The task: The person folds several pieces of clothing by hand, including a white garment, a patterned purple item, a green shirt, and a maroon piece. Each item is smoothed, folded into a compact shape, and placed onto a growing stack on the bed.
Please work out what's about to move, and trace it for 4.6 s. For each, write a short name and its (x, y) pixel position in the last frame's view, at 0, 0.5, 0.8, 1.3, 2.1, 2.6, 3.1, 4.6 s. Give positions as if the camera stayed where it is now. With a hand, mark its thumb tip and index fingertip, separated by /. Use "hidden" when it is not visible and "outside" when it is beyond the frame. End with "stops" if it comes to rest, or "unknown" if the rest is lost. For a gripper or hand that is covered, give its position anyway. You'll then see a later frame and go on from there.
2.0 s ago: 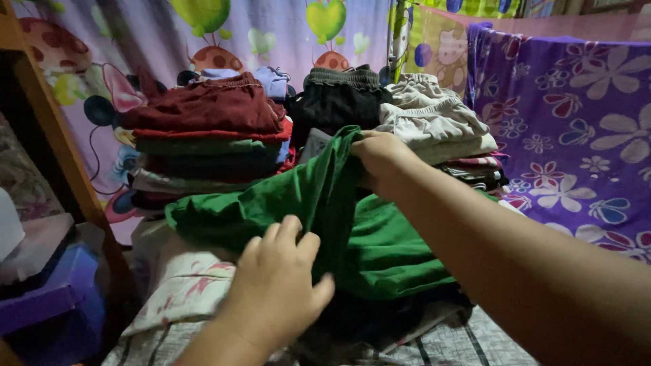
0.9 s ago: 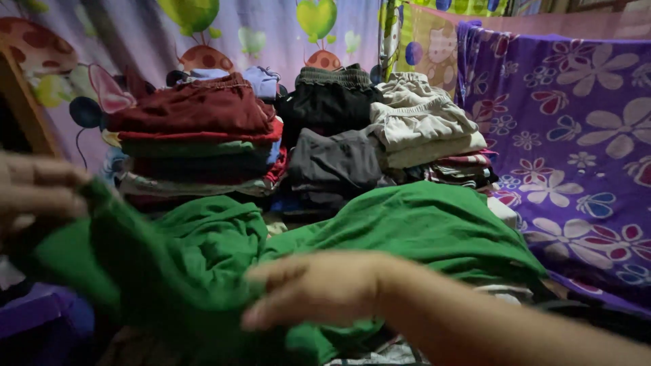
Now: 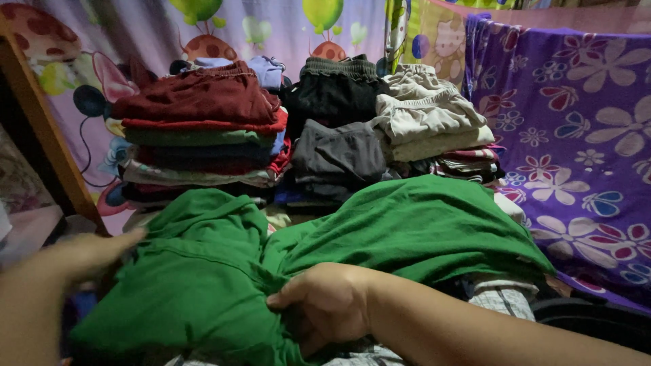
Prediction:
green shirt: (285, 259) (296, 265) (279, 258) (304, 257) (301, 242) (308, 255) (312, 251) (315, 270)
left hand: (136, 240)/(105, 270) (186, 221)/(160, 216) (83, 222)/(46, 225) (216, 221)/(197, 196) (379, 294)/(374, 273) (399, 314)/(406, 293) (410, 337)/(428, 325) (260, 316)/(258, 301)
right hand: (271, 299)/(258, 321) (366, 190)/(383, 175) (373, 198)/(383, 189) (393, 185)/(397, 179) (508, 215)/(511, 236) (453, 167)/(453, 159) (434, 164)/(430, 163) (297, 228)/(300, 224)

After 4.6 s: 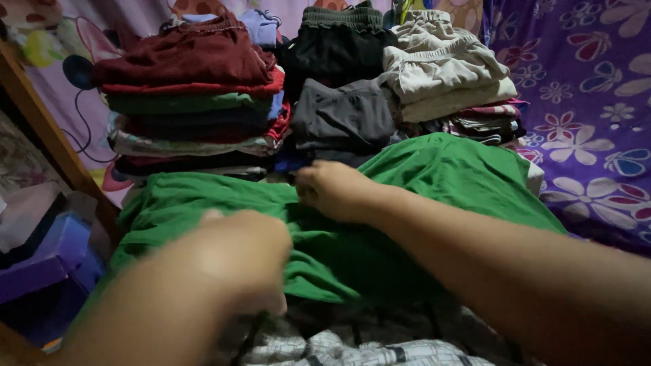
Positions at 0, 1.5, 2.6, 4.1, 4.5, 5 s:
green shirt: (320, 244) (337, 227) (337, 230) (343, 236) (341, 231) (325, 255)
left hand: (261, 294)/(259, 277) (251, 202)/(251, 191) (263, 186)/(262, 175) (276, 210)/(262, 199) (262, 173)/(256, 169) (333, 194)/(316, 189)
right hand: (301, 200)/(304, 195) (212, 294)/(222, 282) (196, 340)/(206, 317) (205, 359)/(210, 345) (213, 360)/(212, 345) (404, 143)/(400, 156)

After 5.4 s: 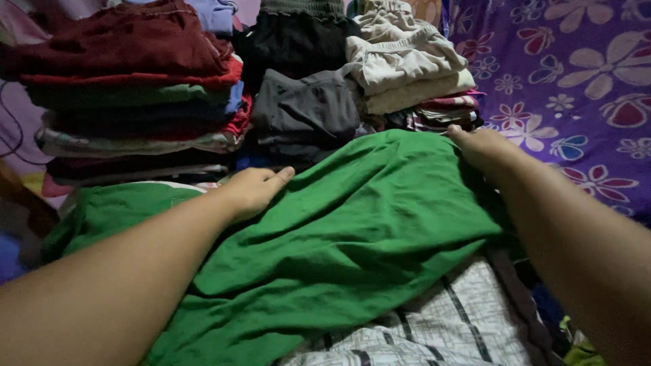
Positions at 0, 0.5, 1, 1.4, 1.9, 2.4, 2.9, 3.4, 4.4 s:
green shirt: (305, 239) (303, 235) (306, 239) (273, 239) (263, 235) (269, 242) (273, 239) (287, 244) (318, 257)
left hand: (293, 179)/(280, 191) (257, 165)/(248, 175) (276, 157)/(266, 156) (426, 288)/(414, 246) (395, 199)/(380, 187) (402, 286)/(401, 253) (429, 262)/(417, 234) (463, 351)/(432, 321) (342, 152)/(334, 153)
right hand: (448, 130)/(463, 148) (476, 117)/(484, 118) (495, 146)/(486, 172) (520, 205)/(495, 219) (533, 184)/(509, 190) (518, 217)/(503, 228) (619, 121)/(601, 124) (513, 168)/(513, 195) (500, 155)/(471, 188)

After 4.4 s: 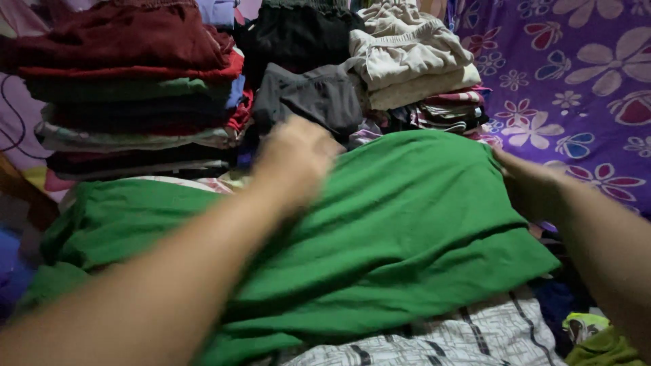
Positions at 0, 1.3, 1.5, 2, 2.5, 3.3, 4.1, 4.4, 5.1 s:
green shirt: (315, 249) (280, 262) (291, 276) (286, 211) (295, 225) (295, 254) (291, 223) (298, 224) (243, 260)
left hand: (336, 147)/(329, 148) (82, 259)/(42, 284) (65, 231)/(45, 254) (14, 217)/(41, 266) (62, 257)/(28, 292) (189, 200)/(177, 186) (450, 223)/(437, 180) (450, 226)/(436, 182) (109, 189)/(100, 183)
right hand: (494, 150)/(466, 182) (245, 243)/(265, 235) (173, 235)/(206, 259) (106, 279)/(110, 278) (159, 285)/(173, 239) (303, 183)/(268, 161) (504, 189)/(482, 205) (538, 179)/(515, 190) (246, 179)/(248, 197)

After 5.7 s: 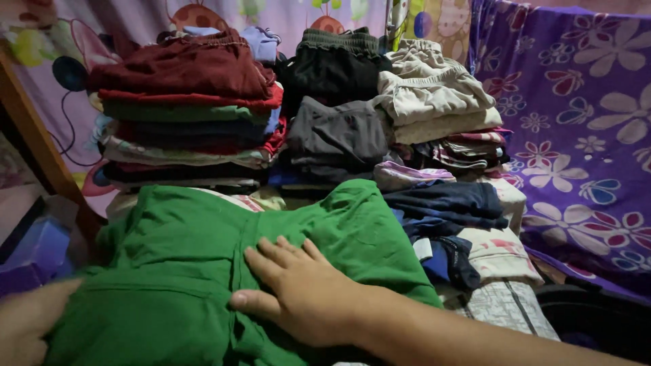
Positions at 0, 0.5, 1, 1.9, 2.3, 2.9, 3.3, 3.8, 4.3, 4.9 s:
green shirt: (234, 274) (230, 265) (340, 276) (334, 279) (412, 177) (430, 235) (441, 237) (444, 226) (440, 243) (441, 231)
right hand: (236, 300)/(249, 247) (251, 243)/(252, 232) (410, 180)/(378, 198) (391, 222)/(398, 194) (452, 99)/(446, 58) (496, 204)/(520, 223) (509, 235)/(494, 250) (533, 218)/(513, 221) (527, 242)/(504, 255) (525, 209)/(507, 221)

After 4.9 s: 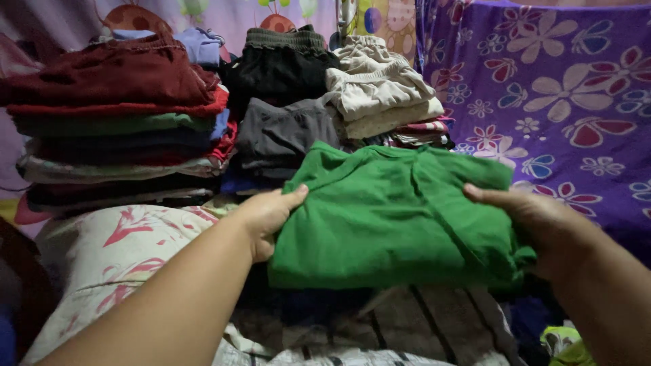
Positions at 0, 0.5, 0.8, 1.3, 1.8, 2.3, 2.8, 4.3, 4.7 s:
green shirt: (397, 219) (253, 84) (188, 78) (155, 88) (165, 113) (190, 128) (187, 120) (141, 103) (141, 103)
navy blue garment: (320, 305) (320, 305) (320, 305) (320, 305) (320, 305) (320, 305) (320, 305) (335, 272) (338, 269)
left hand: (307, 187)/(323, 201) (186, 53)/(209, 72) (126, 61)/(146, 74) (85, 63)/(92, 64) (167, 100)/(163, 90) (201, 119)/(195, 127) (210, 108)/(201, 108) (304, 256)/(294, 243) (297, 259)/(285, 249)
right hand: (469, 191)/(456, 203) (350, 80)/(351, 99) (263, 71)/(259, 80) (218, 86)/(215, 82) (212, 95)/(207, 67) (225, 130)/(212, 124) (230, 119)/(213, 121) (354, 213)/(351, 203) (382, 203)/(383, 188)

